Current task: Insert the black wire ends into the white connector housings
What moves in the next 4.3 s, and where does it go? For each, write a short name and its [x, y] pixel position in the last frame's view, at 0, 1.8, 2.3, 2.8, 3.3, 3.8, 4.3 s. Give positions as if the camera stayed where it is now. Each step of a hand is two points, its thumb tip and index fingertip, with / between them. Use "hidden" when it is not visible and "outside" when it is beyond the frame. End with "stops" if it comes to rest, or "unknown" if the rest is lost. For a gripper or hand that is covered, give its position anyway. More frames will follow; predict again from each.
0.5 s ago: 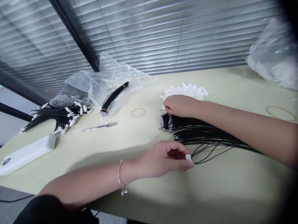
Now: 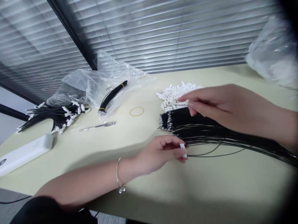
white connector housing with black wires: [183, 151] [207, 201] [206, 198] [185, 172] stops
left hand: [192, 153]/[185, 150] [205, 198]/[215, 211] outside/[220, 196] [196, 185]/[189, 173] [201, 191]/[190, 177] [198, 187]/[189, 176] [196, 186]/[191, 178]

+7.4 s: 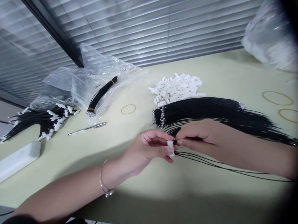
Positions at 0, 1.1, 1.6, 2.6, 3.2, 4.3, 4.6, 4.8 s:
white connector housing with black wires: [171, 149] [180, 166] [196, 191] [190, 191] [181, 169] [165, 140] stops
black wires with metal tips: hidden hidden hidden [170, 125] [174, 118] [175, 144] [192, 160] [176, 144]
left hand: [178, 151]/[172, 142] [187, 167]/[182, 158] [206, 216]/[196, 190] [206, 206]/[193, 185] [193, 169]/[182, 160] [170, 137]/[161, 138] [172, 143]/[162, 135] [171, 141]/[162, 135]

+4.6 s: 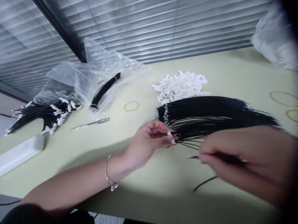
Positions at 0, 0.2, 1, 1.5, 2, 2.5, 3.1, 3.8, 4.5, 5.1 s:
black wires with metal tips: [197, 157] [179, 142] [177, 140] [178, 141] [175, 140] hidden hidden hidden hidden hidden
left hand: [176, 140]/[166, 132] [175, 139]/[166, 132] [175, 138]/[165, 133] [178, 143]/[165, 134] [174, 137]/[169, 128] [174, 135]/[168, 127] [173, 134]/[167, 125] [175, 135]/[167, 128] [173, 137]/[171, 130] [174, 137]/[169, 131]
right hand: [199, 151]/[214, 165] [184, 143]/[194, 153] [182, 139]/[194, 148] [178, 142]/[192, 151] [173, 142]/[184, 151] [171, 140]/[181, 151] [172, 145]/[177, 151] [172, 144]/[179, 153] [179, 142]/[183, 153] [179, 145]/[181, 156]

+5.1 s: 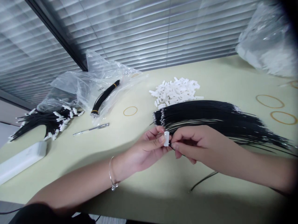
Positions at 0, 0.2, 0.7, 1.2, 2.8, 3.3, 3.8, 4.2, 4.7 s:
small white connector housing: hidden hidden hidden hidden hidden hidden [252, 87] [203, 91] [197, 123]
right hand: [173, 146]/[175, 156] [169, 145]/[175, 154] [169, 144]/[176, 150] [172, 143]/[175, 153] unknown

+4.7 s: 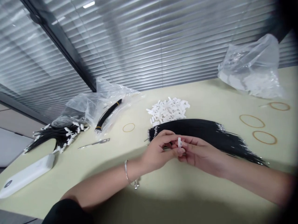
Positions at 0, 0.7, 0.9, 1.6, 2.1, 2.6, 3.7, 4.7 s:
small white connector housing: [180, 143] [171, 181] [171, 182] [173, 193] [174, 192] [174, 191] [167, 174] [158, 157]
left hand: [186, 152]/[185, 143] [178, 193]/[171, 181] [178, 193]/[172, 182] [179, 202]/[176, 193] [179, 201]/[176, 192] [178, 198]/[175, 189] [171, 176]/[167, 172] [160, 157]/[158, 155]
right hand: [180, 143]/[174, 145] [175, 137]/[174, 143] [174, 141]/[173, 146] [166, 139]/[165, 142] [166, 140]/[164, 143] [166, 143]/[167, 145] [167, 139]/[164, 139] [166, 146]/[170, 148]

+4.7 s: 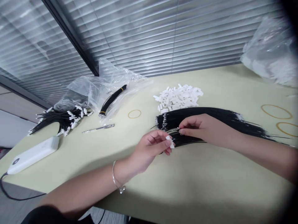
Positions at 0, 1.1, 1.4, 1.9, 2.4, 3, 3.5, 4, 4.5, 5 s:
small white connector housing: [170, 142] [170, 141] [168, 140] [174, 152] [177, 153] [176, 154] [174, 147] [174, 149] [176, 152] [178, 158]
black wires with metal tips: [183, 128] [183, 124] [184, 126] [184, 127] [183, 130] [183, 129] [183, 144] [183, 146] [182, 148] [185, 152]
left hand: [173, 142]/[170, 140] [173, 140]/[169, 140] [172, 140]/[169, 139] [176, 154]/[177, 153] [177, 156]/[179, 156] [179, 157]/[179, 155] [178, 148]/[176, 144] [180, 151]/[175, 147] [181, 153]/[174, 150] [182, 157]/[176, 154]
right hand: [177, 131]/[180, 134] [183, 123]/[182, 128] [182, 127]/[183, 133] [180, 128]/[181, 134] [178, 131]/[177, 137] [180, 131]/[180, 138] [184, 146]/[187, 155] [182, 148]/[186, 157] [181, 147]/[186, 158] [183, 152]/[189, 164]

